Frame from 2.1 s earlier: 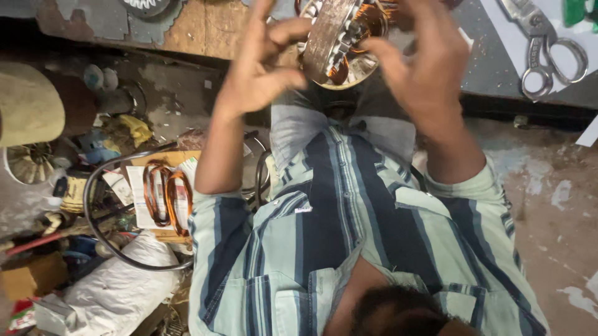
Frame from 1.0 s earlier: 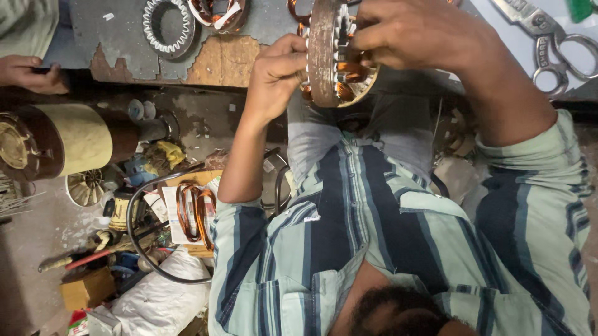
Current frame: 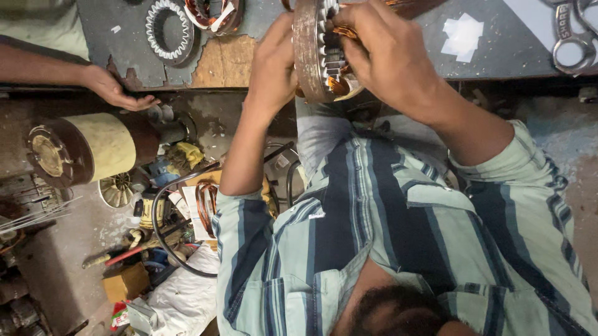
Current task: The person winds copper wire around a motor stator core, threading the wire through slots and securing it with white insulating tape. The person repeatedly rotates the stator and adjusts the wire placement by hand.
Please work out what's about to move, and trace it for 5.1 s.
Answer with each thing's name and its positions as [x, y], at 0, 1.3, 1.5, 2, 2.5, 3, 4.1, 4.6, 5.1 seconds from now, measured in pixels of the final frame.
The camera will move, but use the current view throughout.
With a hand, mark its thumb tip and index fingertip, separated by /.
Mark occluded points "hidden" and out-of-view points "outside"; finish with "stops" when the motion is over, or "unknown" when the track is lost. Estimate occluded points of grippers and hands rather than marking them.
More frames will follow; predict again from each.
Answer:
motor stator core with copper windings: [316, 49] [316, 51] [317, 52] [320, 55] [320, 55] [317, 56] [312, 59] [301, 55] [302, 65]
copper wire coil: [360, 26] [348, 37] [348, 26] [346, 34] [341, 35] [342, 36] [393, 19] [335, 31] [370, 28]
left hand: [312, 53]/[314, 34] [303, 54]/[305, 38] [312, 48]/[313, 32] [306, 47]/[300, 23] [316, 57]/[312, 34] [299, 48]/[297, 36] [288, 54]/[289, 37] [296, 32]/[293, 31] [259, 63]/[246, 41]
right hand: [350, 50]/[347, 27] [364, 47]/[361, 21] [348, 43]/[343, 24] [352, 43]/[356, 35] [351, 44]/[353, 36] [350, 43]/[353, 37] [345, 45]/[344, 39] [345, 41]/[347, 18] [384, 73]/[393, 46]

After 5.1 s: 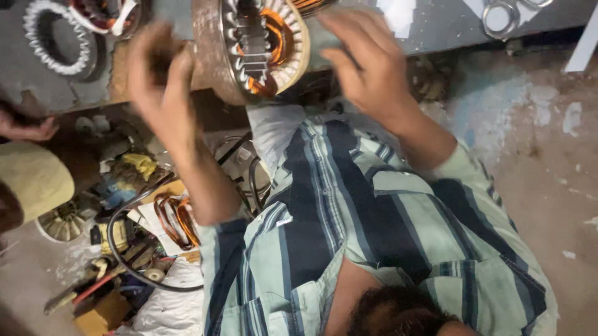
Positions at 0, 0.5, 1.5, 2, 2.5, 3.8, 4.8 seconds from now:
motor stator core with copper windings: [232, 49] [232, 49] [232, 49] [256, 50] [251, 40] [251, 50] [243, 46]
copper wire coil: [304, 6] hidden hidden hidden hidden outside outside
left hand: [187, 62]/[164, 38] [328, 125]/[323, 105] [207, 83]/[205, 84] unknown
right hand: [329, 55]/[332, 23] [346, 91]/[339, 86] [334, 51]/[332, 52] [296, 8]/[312, 14] outside [288, 21]/outside [295, 75]/[290, 50]

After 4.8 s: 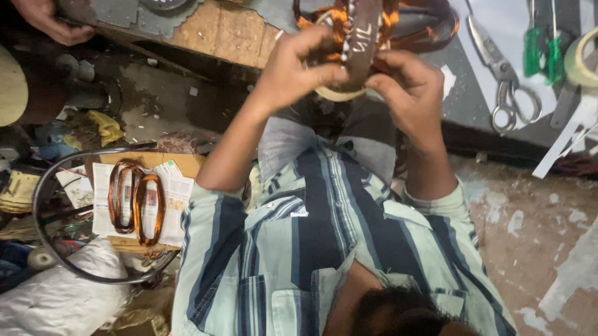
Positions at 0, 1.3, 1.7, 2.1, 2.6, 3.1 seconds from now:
motor stator core with copper windings: [361, 39] [357, 44] [363, 45] [365, 49] [360, 44] [373, 45]
copper wire coil: [420, 26] [421, 28] [419, 28] [416, 31] [403, 21] [411, 29]
left hand: [345, 77]/[339, 46] [352, 95]/[330, 68] [354, 96]/[327, 69] [345, 82]/[320, 72] [359, 43]/outside [342, 84]/[334, 74]
right hand: [370, 83]/[373, 64] [345, 95]/[370, 61] [344, 96]/[374, 74] [369, 88]/[390, 71] [401, 35]/[405, 3] [387, 82]/[394, 88]

